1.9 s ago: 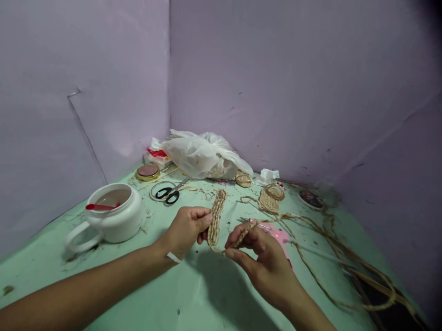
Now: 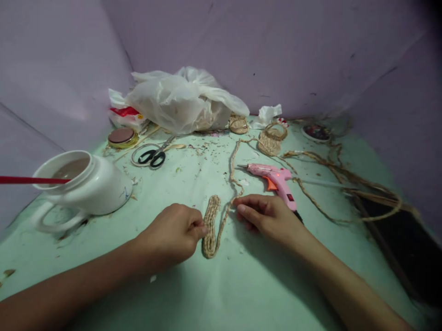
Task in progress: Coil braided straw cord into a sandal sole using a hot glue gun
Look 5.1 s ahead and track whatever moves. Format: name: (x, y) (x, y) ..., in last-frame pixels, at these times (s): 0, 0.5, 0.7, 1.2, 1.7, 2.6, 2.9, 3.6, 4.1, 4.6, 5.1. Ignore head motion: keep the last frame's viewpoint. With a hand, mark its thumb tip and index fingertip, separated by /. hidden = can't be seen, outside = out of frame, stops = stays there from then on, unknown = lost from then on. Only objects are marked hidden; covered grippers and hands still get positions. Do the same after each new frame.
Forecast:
coiled braided straw sole with trailing cord: (210, 226) (212, 221) (213, 224) (217, 221) (216, 221) (216, 220) (215, 221) (215, 220) stops
left hand: (207, 230)/(197, 242) (217, 242)/(199, 240) (219, 228)/(195, 232) (219, 238)/(210, 227) (206, 235)/(212, 233) (206, 236)/(211, 242) (216, 251)/(209, 246) (200, 243)/(205, 238) (210, 233)/(208, 238) (211, 235)/(208, 239) (211, 230)/(209, 224)
right hand: (235, 209)/(231, 212) (253, 214)/(241, 209) (239, 222)/(228, 223) (237, 233)/(232, 238) (230, 237)/(228, 242) (225, 230)/(227, 236) (224, 228)/(226, 235) (228, 227)/(228, 232) (227, 222)/(228, 229) (231, 217)/(228, 201) (227, 220)/(220, 195)

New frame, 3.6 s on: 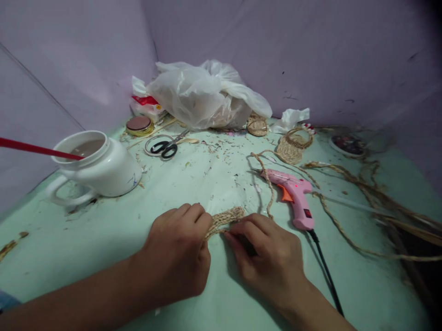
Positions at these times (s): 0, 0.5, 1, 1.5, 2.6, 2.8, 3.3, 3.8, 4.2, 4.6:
left hand: (199, 243)/(205, 239) (212, 235)/(209, 239) (213, 236)/(209, 240) (213, 232)/(212, 225) (211, 226)/(211, 226) (209, 228)/(213, 224) (210, 224)/(213, 220) (209, 222)/(214, 221) (209, 222)/(212, 226) (211, 223)/(208, 228)
right hand: (232, 232)/(231, 237) (232, 226)/(232, 234) (237, 222)/(235, 204) (231, 224)/(228, 196) (237, 220)/(239, 209) (236, 225)/(230, 205) (233, 227)/(230, 216) (226, 224)/(219, 216) (224, 224)/(216, 222) (224, 222)/(214, 223)

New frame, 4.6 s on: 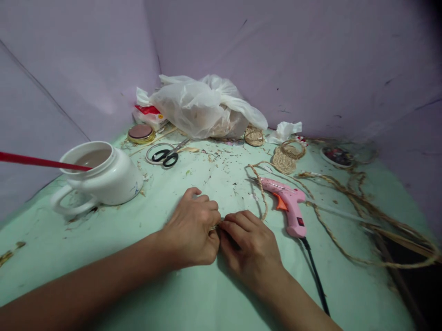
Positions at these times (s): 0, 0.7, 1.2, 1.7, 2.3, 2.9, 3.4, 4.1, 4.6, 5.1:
coiled braided straw sole with trailing cord: (215, 227) (208, 226) (203, 226) (208, 226) (231, 229) (228, 228) (229, 234) (232, 224) (231, 224) (224, 219)
left hand: (212, 232)/(209, 237) (212, 233)/(211, 236) (195, 231)/(198, 231) (201, 236)/(201, 235) (226, 236)/(226, 231) (215, 226)/(219, 229) (220, 231)/(219, 237) (241, 222)/(232, 217) (241, 219)/(229, 215) (234, 214)/(222, 211)
right hand: (225, 231)/(215, 232) (221, 231)/(213, 225) (221, 234)/(210, 226) (223, 233)/(213, 230) (258, 243)/(251, 238) (240, 242)/(238, 228) (250, 237)/(244, 232) (323, 223)/(324, 209) (317, 205)/(302, 210) (285, 215)/(294, 220)

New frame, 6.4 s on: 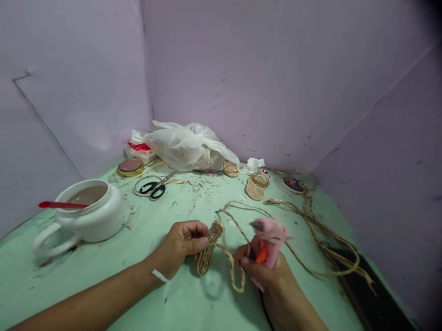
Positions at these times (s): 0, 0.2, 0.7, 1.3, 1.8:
coiled braided straw sole with trailing cord: (209, 247) (211, 249) (214, 257) (206, 244) (187, 253)
pink hot glue gun: (269, 239) (254, 235) (250, 231) (298, 223) (271, 206)
left hand: (214, 241)/(209, 240) (216, 241)/(210, 242) (220, 247)/(220, 246) (213, 236)/(204, 238) (197, 242)/(189, 245)
right hand: (239, 259)/(249, 261) (227, 255)/(230, 254) (224, 246)/(228, 250) (276, 234)/(279, 235) (265, 215)/(270, 212)

